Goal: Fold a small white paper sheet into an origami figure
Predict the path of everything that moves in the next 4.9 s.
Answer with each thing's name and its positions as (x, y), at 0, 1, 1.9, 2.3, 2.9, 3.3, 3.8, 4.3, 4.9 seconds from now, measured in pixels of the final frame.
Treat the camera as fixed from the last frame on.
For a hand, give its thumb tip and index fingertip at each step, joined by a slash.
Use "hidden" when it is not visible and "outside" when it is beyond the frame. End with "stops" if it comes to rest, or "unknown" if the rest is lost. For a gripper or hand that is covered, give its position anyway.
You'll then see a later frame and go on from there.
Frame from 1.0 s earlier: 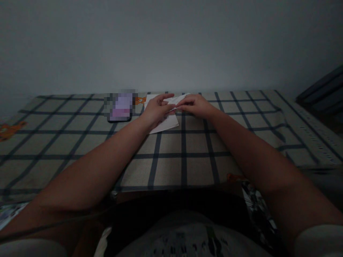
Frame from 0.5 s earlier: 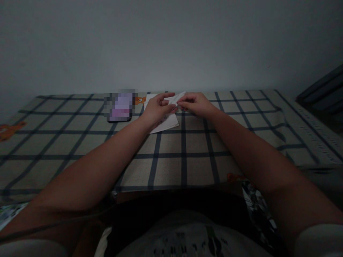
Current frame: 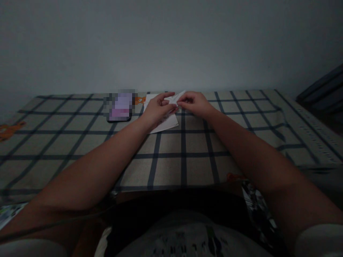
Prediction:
folded white origami paper: (176, 101) (175, 101) (177, 99) (173, 97) (172, 98) (170, 97) (169, 96) (166, 94) (167, 97)
right hand: (178, 104)/(178, 104) (176, 104)/(178, 97) (178, 101)/(183, 103) (174, 101)/(179, 107) (175, 106)/(178, 110) stops

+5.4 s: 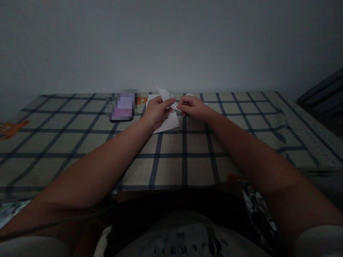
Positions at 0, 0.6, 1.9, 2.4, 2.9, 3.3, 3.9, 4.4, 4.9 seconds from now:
folded white origami paper: (168, 99) (168, 101) (171, 100) (172, 100) (171, 99) (173, 99) (177, 99) stops
left hand: (177, 99)/(172, 101) (174, 93)/(170, 99) (176, 104)/(173, 99) (179, 105)/(175, 99) (175, 104)/(172, 102) (176, 104)/(172, 91) (178, 102)/(174, 94) (178, 100)/(177, 102) (179, 100)/(176, 103)
right hand: (177, 108)/(182, 110) (177, 108)/(183, 110) (178, 106)/(177, 105) (178, 104)/(179, 105) (177, 105)/(179, 100) (177, 104)/(179, 102) (176, 103)/(180, 103) (177, 100)/(182, 101) (177, 99)/(180, 104)

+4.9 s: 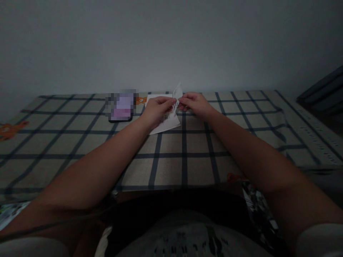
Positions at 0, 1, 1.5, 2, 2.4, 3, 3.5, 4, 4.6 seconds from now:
folded white origami paper: (177, 97) (177, 98) (177, 98) (177, 99) (178, 98) (179, 98) (181, 96) (182, 94) (183, 93)
left hand: (178, 100)/(175, 102) (179, 101)/(175, 104) (180, 101)/(175, 103) (178, 100)/(174, 103) (178, 97)/(174, 104) (181, 103)/(177, 106) stops
right hand: (176, 98)/(180, 104) (175, 100)/(180, 104) (174, 99)/(179, 103) (174, 102)/(179, 106) (174, 102)/(179, 106) (177, 100)/(181, 104) (178, 98)/(183, 102) (178, 94)/(184, 99) (179, 93)/(185, 98)

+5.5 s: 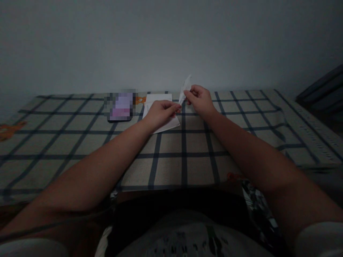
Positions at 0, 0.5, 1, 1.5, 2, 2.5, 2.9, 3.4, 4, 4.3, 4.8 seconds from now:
folded white origami paper: (185, 90) (184, 92) (177, 99) stops
left hand: (183, 105)/(180, 110) (180, 108)/(179, 112) (176, 101)/(173, 103) (178, 104)/(173, 103) (177, 101)/(172, 100) (179, 104)/(178, 104) (180, 105)/(177, 104) (179, 100)/(175, 102) stops
right hand: (181, 91)/(186, 96) (179, 92)/(186, 97) (173, 102)/(179, 105) (175, 100)/(181, 103) (173, 100)/(180, 101) (174, 100)/(179, 101) stops

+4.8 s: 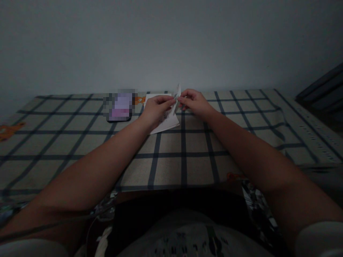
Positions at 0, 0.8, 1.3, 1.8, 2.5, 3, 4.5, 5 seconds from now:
right hand: (174, 97)/(180, 100) (174, 100)/(179, 100) (174, 101)/(177, 101) (174, 99)/(178, 102) (177, 101)/(180, 103) (177, 101)/(180, 101) (175, 103)/(180, 97) (174, 106)/(173, 103)

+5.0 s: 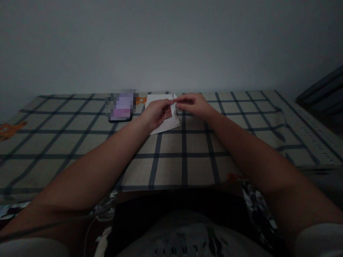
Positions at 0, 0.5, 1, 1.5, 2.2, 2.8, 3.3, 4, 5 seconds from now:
folded white origami paper: (174, 106) (176, 103) (177, 104) (175, 100) stops
left hand: (174, 102)/(172, 102) (176, 101)/(175, 99) (177, 99)/(175, 103) (177, 103)/(172, 90) (177, 102)/(171, 90) (177, 102)/(172, 95) (177, 100)/(172, 99) (177, 100)/(173, 99) (179, 102)/(173, 96)
right hand: (175, 107)/(174, 103) (176, 99)/(179, 101) (174, 101)/(179, 103) (175, 102)/(181, 97) (175, 101)/(179, 100) (175, 100)/(180, 93) (175, 99)/(180, 93) stops

